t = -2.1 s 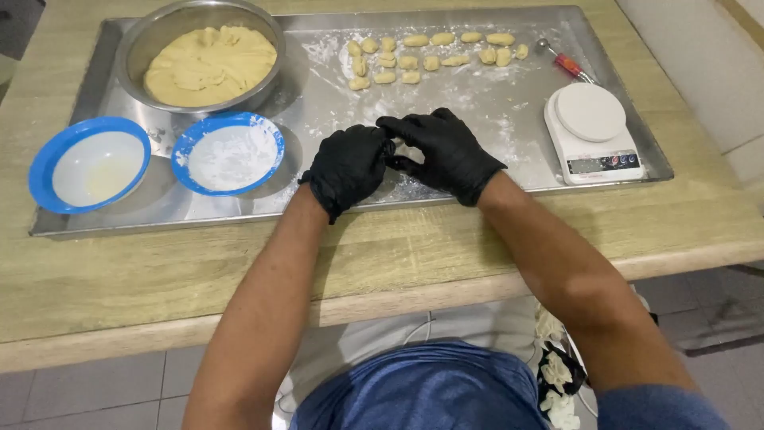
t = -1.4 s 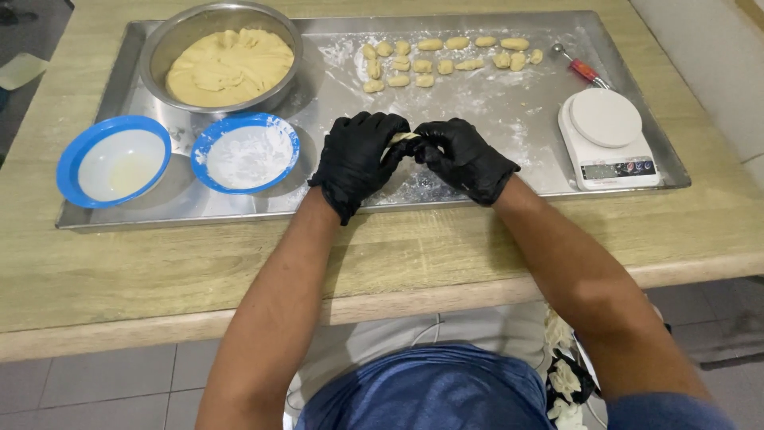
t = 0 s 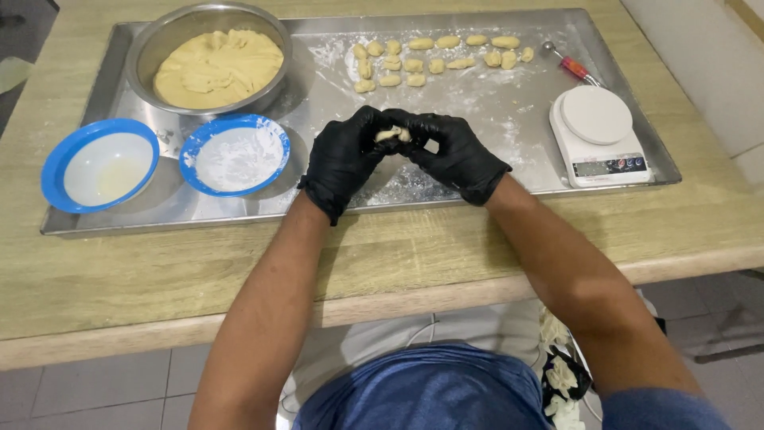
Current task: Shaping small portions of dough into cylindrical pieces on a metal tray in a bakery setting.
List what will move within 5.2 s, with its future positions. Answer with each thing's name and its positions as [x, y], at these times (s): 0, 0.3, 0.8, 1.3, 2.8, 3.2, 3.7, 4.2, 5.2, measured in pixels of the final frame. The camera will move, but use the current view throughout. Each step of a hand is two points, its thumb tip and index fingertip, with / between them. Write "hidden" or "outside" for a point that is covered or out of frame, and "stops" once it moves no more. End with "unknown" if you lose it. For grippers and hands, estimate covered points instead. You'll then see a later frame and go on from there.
small piece of pale yellow dough: [394, 134] [395, 140] [427, 111] [411, 116] [398, 135] [397, 138] [400, 136] [395, 147] [396, 142]
left hand: [397, 138]/[387, 126] [398, 146]/[393, 140] [397, 151]/[396, 144] [392, 160]/[373, 108] [398, 139]/[392, 129] [389, 133]/[390, 134] [401, 148]/[391, 110] [397, 157]/[399, 142] [378, 147]/[375, 130]
right hand: [393, 149]/[388, 113] [395, 150]/[391, 139] [422, 102]/[419, 99] [403, 131]/[403, 117] [405, 143]/[401, 117] [395, 146]/[397, 123] [414, 136]/[415, 121] [397, 157]/[397, 142] [410, 144]/[412, 138]

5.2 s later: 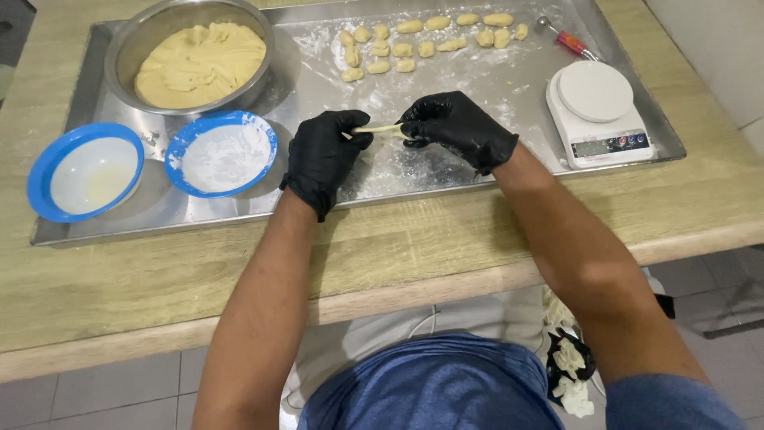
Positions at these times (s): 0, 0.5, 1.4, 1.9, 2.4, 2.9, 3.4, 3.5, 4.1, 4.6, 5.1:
small piece of pale yellow dough: [384, 130] [391, 124] [398, 116] [400, 119] [402, 119] [388, 126] [370, 115] [375, 103] [348, 122] [357, 133] [350, 130]
left hand: [366, 136]/[363, 119] [383, 132]/[381, 127] [342, 132]/[343, 109] [350, 130]/[354, 113] [354, 141]/[351, 126] [392, 148]/[384, 95] [371, 113]/[373, 103] [365, 110]/[379, 99] [293, 93]/[363, 83] [302, 104]/[376, 88] [299, 105]/[374, 87]
right hand: [398, 132]/[400, 125] [384, 143]/[380, 111] [399, 106]/[395, 98] [402, 113]/[404, 107] [406, 109]/[407, 106] [405, 123]/[392, 117] [406, 130]/[385, 78] [389, 136]/[379, 78] [351, 225]/[325, 172] [361, 170]/[344, 107] [355, 170]/[346, 103]

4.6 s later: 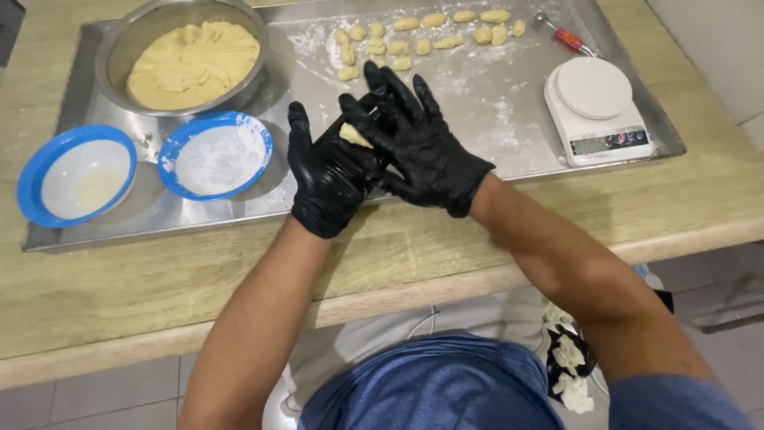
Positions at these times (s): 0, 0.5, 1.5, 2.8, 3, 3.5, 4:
small piece of pale yellow dough: [355, 135] [347, 131] [349, 130] [378, 150] [382, 137] [362, 143] [344, 148]
left hand: [299, 106]/[374, 89] [296, 106]/[372, 87] [294, 104]/[371, 86] [382, 123]/[418, 151] [316, 96]/[389, 86] [283, 106]/[351, 84] [288, 112]/[350, 92]
right hand: [359, 172]/[341, 108] [353, 172]/[344, 104] [354, 167]/[338, 102] [364, 167]/[358, 131] [375, 152]/[360, 120] [347, 203]/[327, 137] [346, 198]/[329, 128]

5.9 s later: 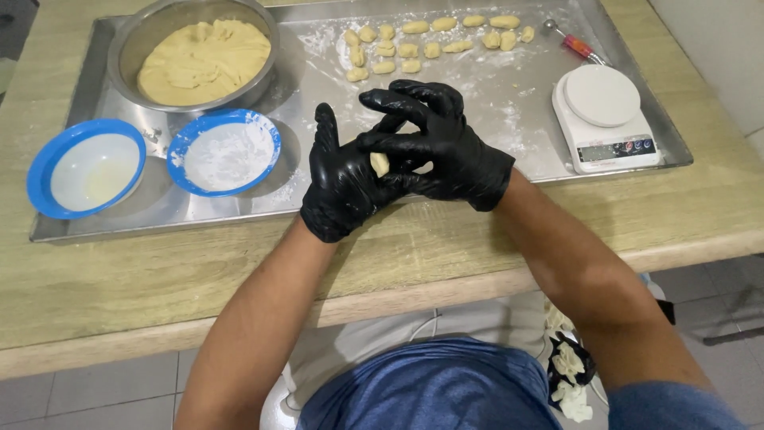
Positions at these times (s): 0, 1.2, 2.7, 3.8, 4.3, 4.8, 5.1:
small piece of pale yellow dough: [380, 164] [351, 141] [351, 147] hidden [376, 167] stops
left hand: [321, 105]/[402, 107] [289, 108]/[361, 88] [294, 106]/[360, 78] [293, 110]/[367, 79] [320, 109]/[398, 117] [356, 115]/[402, 121] [347, 113]/[403, 117]
right hand: [381, 181]/[363, 140] [354, 186]/[342, 120] [350, 210]/[329, 145] [358, 198]/[330, 138] [378, 182]/[357, 135] [377, 181]/[355, 148] [363, 190]/[351, 150]

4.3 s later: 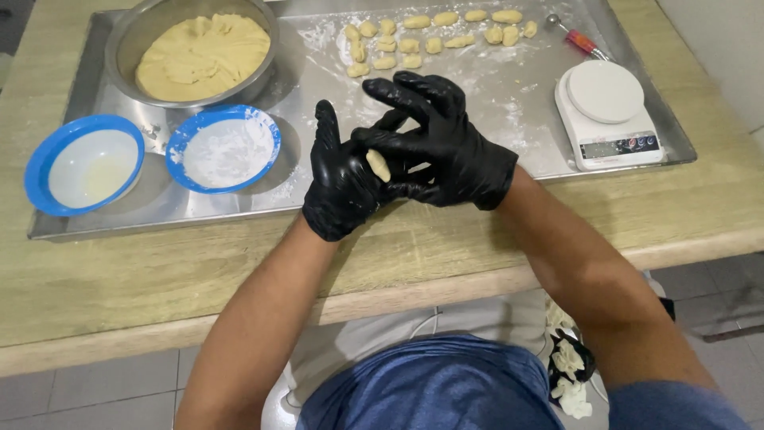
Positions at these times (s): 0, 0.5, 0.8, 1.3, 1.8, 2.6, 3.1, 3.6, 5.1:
small piece of pale yellow dough: [378, 165] [376, 167] [377, 169] [377, 167] [384, 135] [371, 127] [363, 156] [374, 167] hidden
left hand: [322, 106]/[400, 114] [358, 112]/[404, 118] [349, 110]/[406, 114] [330, 106]/[401, 100] [308, 104]/[391, 84] [295, 113]/[363, 89] [304, 105]/[389, 88] [334, 107]/[404, 115] [285, 99]/[353, 69]
right hand: [381, 180]/[359, 133] [379, 180]/[357, 146] [365, 188]/[353, 148] [366, 182]/[356, 150] [390, 144]/[364, 109] [363, 173]/[360, 97] [376, 180]/[353, 110] [379, 179]/[354, 144] [353, 216]/[330, 155]

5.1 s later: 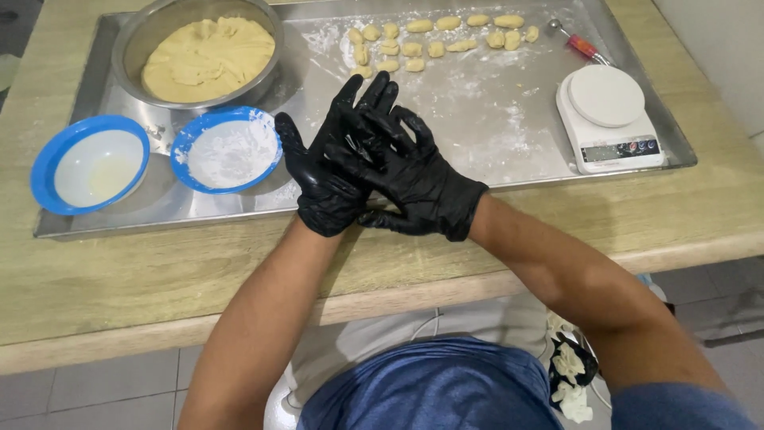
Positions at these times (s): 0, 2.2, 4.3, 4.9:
left hand: [289, 101]/[357, 72] [324, 111]/[408, 102] [317, 110]/[403, 96] [317, 102]/[386, 78]
right hand: [355, 218]/[332, 157] [381, 180]/[360, 147] [386, 165]/[364, 135] [347, 228]/[322, 156]

